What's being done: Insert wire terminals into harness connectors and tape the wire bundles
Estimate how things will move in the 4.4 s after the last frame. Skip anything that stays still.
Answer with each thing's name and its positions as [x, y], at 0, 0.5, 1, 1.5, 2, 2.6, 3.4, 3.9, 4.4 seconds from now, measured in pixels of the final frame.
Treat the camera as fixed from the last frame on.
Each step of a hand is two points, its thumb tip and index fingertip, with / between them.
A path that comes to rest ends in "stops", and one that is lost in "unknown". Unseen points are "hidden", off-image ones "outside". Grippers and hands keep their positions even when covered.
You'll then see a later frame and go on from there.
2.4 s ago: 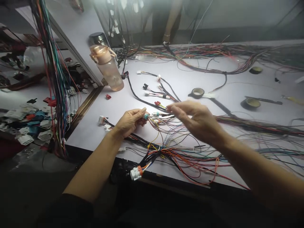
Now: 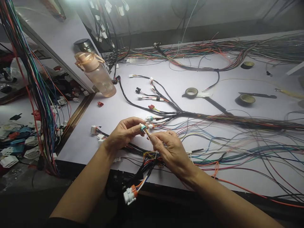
multicolored wire harness with connectors: [149, 144] [150, 146] [148, 148] [157, 148] [159, 153] [155, 142] [139, 151] [143, 152] [146, 153]
left hand: [141, 126]/[145, 124] [145, 127]/[148, 126] [153, 121]/[152, 114] [147, 119]/[150, 113] [146, 164]/[154, 163] [133, 141]/[139, 141] unknown
right hand: [152, 137]/[150, 146] [150, 138]/[148, 146] [149, 144]/[147, 149] [160, 132]/[155, 135] [159, 118]/[161, 128] [162, 123]/[161, 132] [138, 153]/[138, 149] [143, 156]/[140, 152] [148, 159]/[143, 158]

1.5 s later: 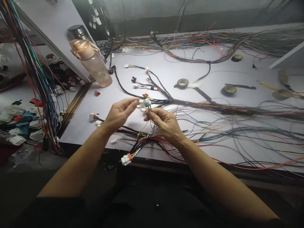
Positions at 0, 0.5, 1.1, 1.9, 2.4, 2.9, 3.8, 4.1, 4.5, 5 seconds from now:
multicolored wire harness with connectors: [146, 127] [148, 130] [145, 123] [132, 131] [135, 131] [137, 130] [147, 127] [148, 126] [141, 129] [139, 126]
left hand: [139, 103]/[143, 99] [136, 138]/[144, 138] [126, 122]/[132, 123] unknown
right hand: [148, 113]/[145, 116] [149, 102]/[150, 110] [151, 106]/[149, 114] [131, 132]/[131, 130] [135, 133]/[133, 132] [139, 135]/[135, 135] [154, 123]/[149, 123] [156, 122]/[152, 122] [144, 133]/[139, 132] [144, 128]/[138, 128]

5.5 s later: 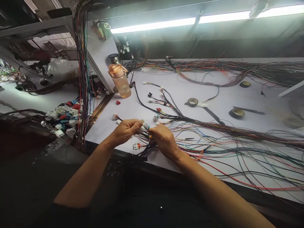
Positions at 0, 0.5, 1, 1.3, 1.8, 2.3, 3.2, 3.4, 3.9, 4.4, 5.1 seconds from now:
multicolored wire harness with connectors: [149, 134] [148, 134] [153, 134] [151, 135] [152, 134] [152, 134] [154, 131] [154, 131] [154, 130] [156, 128] [159, 129]
left hand: [143, 122]/[140, 132] [148, 132]/[147, 133] [157, 117]/[157, 110] [161, 114]/[161, 114] [160, 111]/[162, 111] [161, 117]/[162, 110] [157, 111]/[159, 112] stops
right hand: [151, 132]/[146, 132] [151, 135]/[149, 138] [154, 135]/[153, 140] [154, 135]/[152, 140] [154, 135]/[153, 140] [154, 135]/[153, 140] [156, 133]/[153, 137] [157, 133]/[153, 136] [157, 132]/[154, 137] [158, 130]/[159, 137] [163, 122]/[158, 129]

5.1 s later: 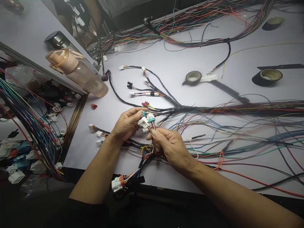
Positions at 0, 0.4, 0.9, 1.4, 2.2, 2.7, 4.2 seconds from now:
multicolored wire harness with connectors: [149, 139] [150, 142] [148, 147] [145, 146] [143, 146] [148, 153] [155, 140]
left hand: [144, 112]/[148, 110] [140, 112]/[142, 104] [145, 131]/[151, 114] [138, 131]/[141, 116] [140, 132]/[152, 128] [150, 138]/[155, 146] [156, 131]/[158, 134]
right hand: [152, 130]/[148, 141] [153, 129]/[149, 140] [149, 134]/[146, 143] [145, 137]/[145, 142] [145, 129]/[148, 126] [136, 127]/[138, 121] [268, 70]/[269, 65]

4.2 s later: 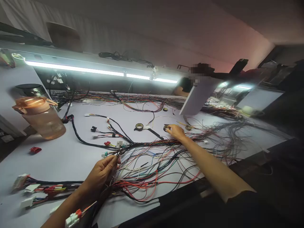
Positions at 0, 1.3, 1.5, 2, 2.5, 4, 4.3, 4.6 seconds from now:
multicolored wire harness with connectors: [116, 168] [113, 171] [111, 172] [108, 173] [110, 169] [106, 167] stops
black tape roll with yellowish core: [167, 128] [132, 148] [128, 155] [119, 161] [124, 156] [122, 163] [120, 164] [119, 166]
left hand: [118, 158]/[119, 164] [116, 156]/[118, 162] [116, 156]/[118, 163] [114, 157]/[119, 161] [120, 165]/[121, 162] [120, 163]/[118, 162] [118, 160]/[116, 165] [118, 158]/[115, 166]
right hand: [165, 127]/[166, 125] [137, 144]/[136, 148] [133, 149]/[131, 154] [126, 168]/[119, 169] [125, 163]/[121, 160] [122, 169]/[123, 170] [121, 171]/[123, 171] [121, 173]/[123, 172]

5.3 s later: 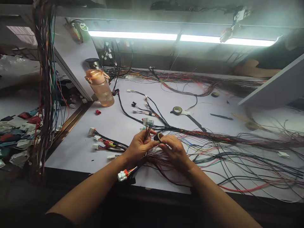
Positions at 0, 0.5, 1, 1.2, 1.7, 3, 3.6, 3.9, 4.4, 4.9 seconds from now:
black tape roll with yellowish core: [159, 137] [159, 138] [159, 137] [160, 136] [160, 138] [160, 138] [161, 137] [172, 127] [188, 123] [201, 120]
black tape roll with loose end: [177, 110] [177, 110] [177, 110] [177, 110] [177, 110] [177, 110] [177, 110] [177, 110] [177, 110] [169, 123]
left hand: [158, 142]/[156, 135] [160, 142]/[156, 139] [159, 142]/[156, 138] [159, 142]/[156, 141] [159, 142]/[158, 136] [160, 143]/[157, 142] [160, 142]/[156, 140] [155, 135]/[153, 132] [150, 129]/[152, 136] [152, 130]/[154, 135]
right hand: [160, 145]/[159, 145] [160, 145]/[159, 146] [160, 144]/[159, 146] [160, 144]/[158, 145] [160, 144]/[158, 145] [160, 145]/[158, 146] [159, 144]/[158, 145] [175, 129]/[172, 131] [187, 113]/[187, 111] [173, 125]/[172, 125]

